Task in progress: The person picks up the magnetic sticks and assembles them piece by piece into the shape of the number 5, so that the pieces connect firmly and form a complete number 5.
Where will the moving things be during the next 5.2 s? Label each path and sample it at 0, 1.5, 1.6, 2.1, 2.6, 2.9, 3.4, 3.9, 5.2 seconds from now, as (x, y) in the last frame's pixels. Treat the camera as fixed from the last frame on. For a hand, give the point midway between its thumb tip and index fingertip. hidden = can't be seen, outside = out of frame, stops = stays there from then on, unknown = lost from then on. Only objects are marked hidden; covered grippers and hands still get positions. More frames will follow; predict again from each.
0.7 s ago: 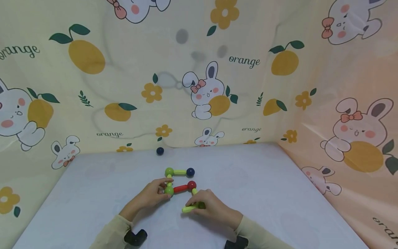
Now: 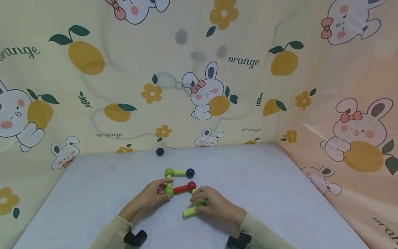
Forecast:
dark blue magnetic ball: (160, 151) (160, 151) (160, 151) (160, 151) (160, 151) (160, 151) (160, 152) (160, 154) (153, 163)
left hand: (176, 189) (175, 187) (173, 185) (164, 171) (160, 161) (161, 158) (165, 153) (166, 154) (161, 164)

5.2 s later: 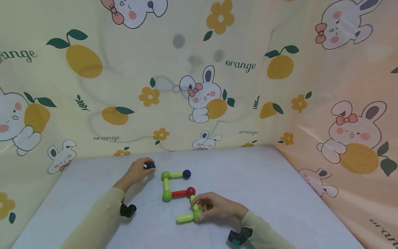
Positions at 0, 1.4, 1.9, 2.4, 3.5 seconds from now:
dark blue magnetic ball: (150, 166) (155, 190) (163, 207) (168, 218) (171, 219)
left hand: (158, 166) (163, 190) (171, 208) (175, 219) (177, 220)

